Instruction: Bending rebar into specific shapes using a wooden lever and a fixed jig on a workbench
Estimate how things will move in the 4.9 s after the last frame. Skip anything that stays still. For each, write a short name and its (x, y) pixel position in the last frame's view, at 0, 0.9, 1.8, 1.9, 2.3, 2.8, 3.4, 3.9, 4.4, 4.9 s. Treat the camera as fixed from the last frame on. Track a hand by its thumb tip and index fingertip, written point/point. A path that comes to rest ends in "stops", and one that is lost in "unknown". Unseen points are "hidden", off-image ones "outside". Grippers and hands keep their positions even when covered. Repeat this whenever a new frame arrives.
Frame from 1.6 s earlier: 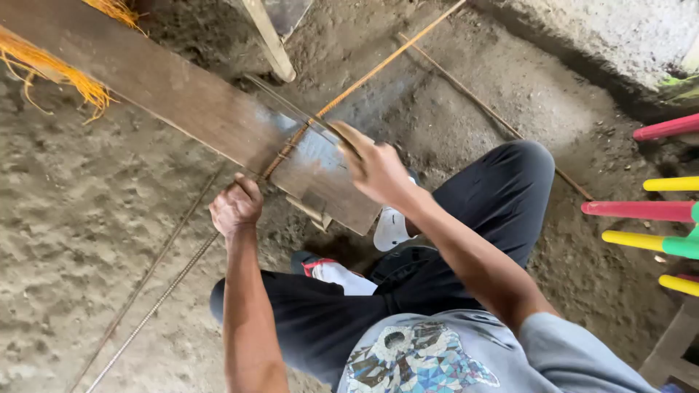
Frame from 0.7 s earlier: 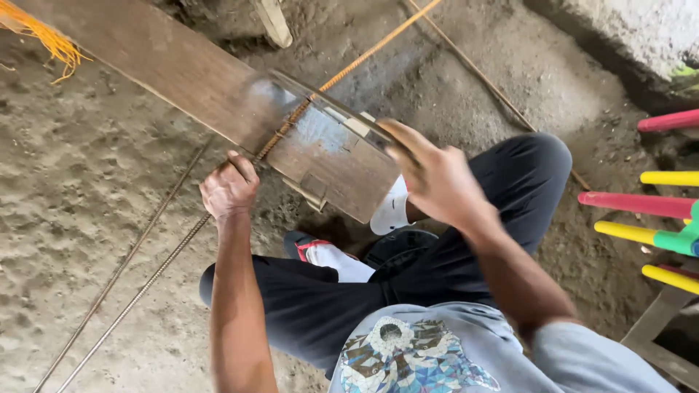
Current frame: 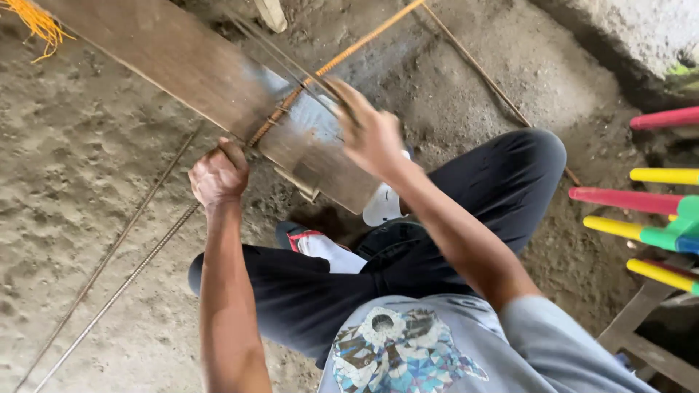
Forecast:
metal hacksaw: (295, 68) (326, 100) (339, 106) (291, 62) (365, 141) (340, 111) (301, 67) (282, 46) (296, 78) (326, 117)
right hand: (338, 117)/(326, 84) (371, 156)/(364, 116) (389, 167)/(378, 128) (333, 118)/(326, 85) (421, 198)/(408, 170) (382, 172)/(380, 131) (342, 131)/(338, 98) (321, 90)/(314, 60) (342, 125)/(329, 85) (394, 160)/(379, 128)

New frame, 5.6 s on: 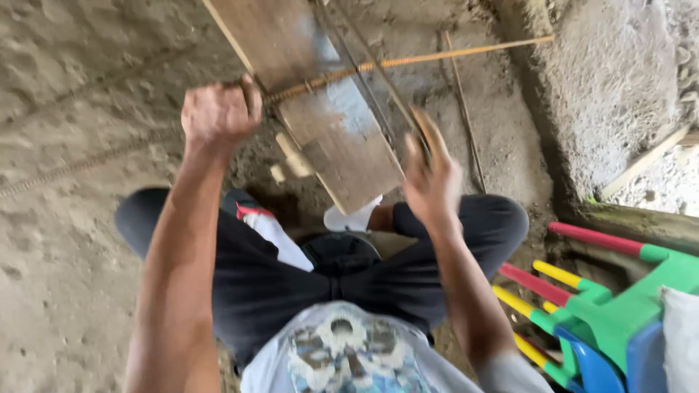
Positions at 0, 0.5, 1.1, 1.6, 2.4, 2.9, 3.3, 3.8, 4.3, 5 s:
metal hacksaw: (371, 79) (393, 111) (385, 96) (384, 102) (364, 49) (368, 73) (363, 28) (368, 42) (363, 30) (376, 78)
left hand: (244, 81)/(242, 106) (243, 81)/(241, 106) (250, 77)/(236, 110) (251, 79)/(237, 109) (244, 80)/(248, 85) (243, 93)/(249, 90) (240, 76)/(251, 71) (243, 85)/(250, 88) (247, 84)/(244, 90) (240, 81)/(241, 67)
right hand: (409, 145)/(409, 116) (437, 185)/(435, 155) (434, 175)/(436, 145) (430, 187)/(435, 158) (403, 120)/(407, 90) (412, 148)/(416, 119) (394, 95)/(401, 63) (397, 102)/(402, 72) (389, 106)/(400, 73) (413, 152)/(421, 125)

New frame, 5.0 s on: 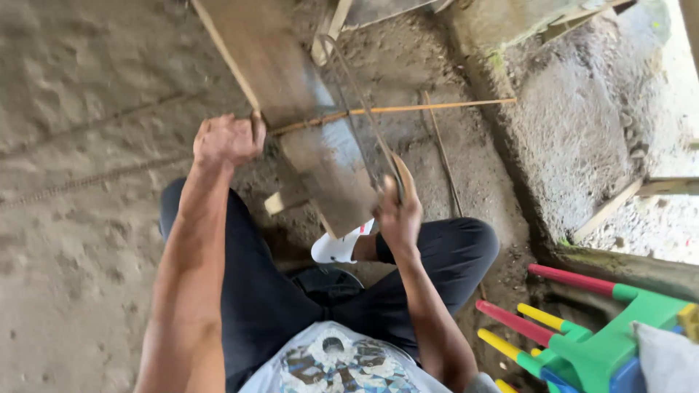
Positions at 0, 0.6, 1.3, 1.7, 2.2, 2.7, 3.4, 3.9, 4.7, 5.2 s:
metal hacksaw: (360, 120) (365, 143) (364, 119) (381, 149) (236, 2) (256, 33) stops
long ribbed rebar rod: (199, 155) (204, 156) (203, 154) (204, 159) (196, 157) (188, 158) (203, 155) (205, 157) (195, 162) (104, 172)
short rusty rebar piece: hidden hidden hidden hidden hidden hidden hidden (431, 98) (464, 103) (446, 68)
left hand: (243, 116)/(245, 105) (252, 115)/(262, 109) (254, 110)/(236, 125) (250, 126)/(253, 112) (261, 129)/(247, 139) (268, 132)/(247, 141) (270, 135)/(250, 135) (268, 134)/(247, 140) (270, 136)/(252, 140) (265, 123)/(245, 120)
right hand: (391, 178)/(397, 156) (395, 207)/(403, 183) (389, 181)/(404, 156) (387, 164)/(401, 137) (246, 75)/(240, 58) (346, 63)/(345, 52) unknown

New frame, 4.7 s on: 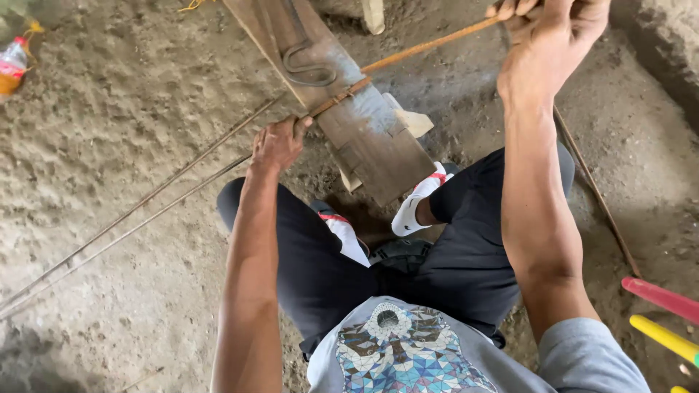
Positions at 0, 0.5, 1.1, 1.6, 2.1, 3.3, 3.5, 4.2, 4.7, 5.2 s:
long ribbed rebar rod: (253, 154) (199, 176) (186, 186) (175, 182) (196, 179) (248, 136) (263, 141) (272, 130) (271, 129) (274, 141)
short rusty rebar piece: (486, 24) outside outside (465, 0) (600, 17) outside (580, 3) outside (572, 1) (575, 8)
left hand: (308, 120)/(301, 127) (306, 108)/(293, 109) (256, 145)/(251, 145) (217, 161)/(210, 156) (196, 184)/(186, 184) (215, 147)/(228, 155) (189, 174)/(198, 170) (180, 166)/(192, 170) (180, 173)/(202, 174) (167, 207)/(181, 198)

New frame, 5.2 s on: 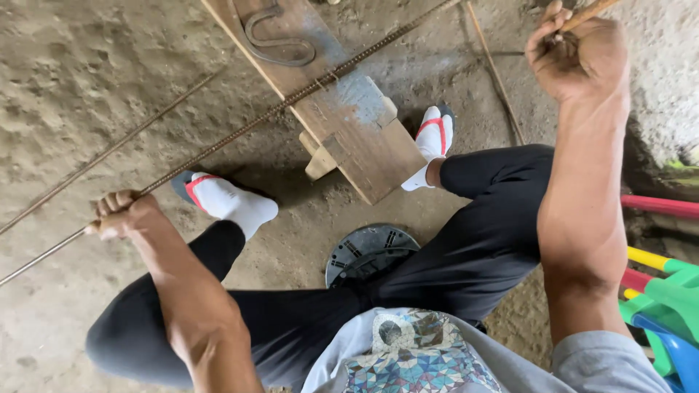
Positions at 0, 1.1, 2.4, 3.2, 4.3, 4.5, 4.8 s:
long ribbed rebar rod: (224, 142) (224, 140) (287, 94) (278, 130) (282, 86) (297, 90) (305, 91)
short rusty rebar piece: (568, 26) (553, 43) (486, 65) (464, 73) (500, 79) (497, 82) (503, 76)
left hand: (83, 233)/(104, 222) (72, 222)/(72, 229) (131, 173)/(162, 181) (364, 207)/(362, 203) (204, 140)/(194, 154) (219, 137)/(212, 155) (224, 135)/(218, 148)
right hand: (556, 28)/(568, 13) (559, 19)/(551, 23) (492, 56)/(489, 45) (465, 70)/(476, 60) (510, 73)/(517, 67) (508, 72)/(518, 70) (509, 65)/(520, 62)

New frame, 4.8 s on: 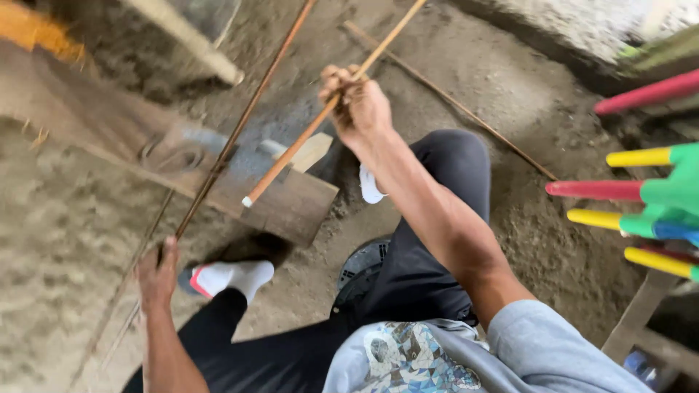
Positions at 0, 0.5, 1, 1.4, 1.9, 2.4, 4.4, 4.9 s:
long ribbed rebar rod: (213, 177) (153, 228) (153, 228) (301, 17) outside outside (303, 13) (195, 140)
short rusty rebar piece: (344, 91) (345, 67) outside outside outside outside outside (295, 29)
left hand: (169, 241)/(174, 252) (307, 222)/(310, 209) (272, 136)/(264, 151) (281, 78)/(266, 78) (277, 51)/(261, 46) (276, 80)/(260, 84) (286, 28)/(277, 41) (290, 43)/(291, 59)
right hand: (342, 81)/(352, 73) (335, 50)/(358, 36) outside outside outside outside unknown

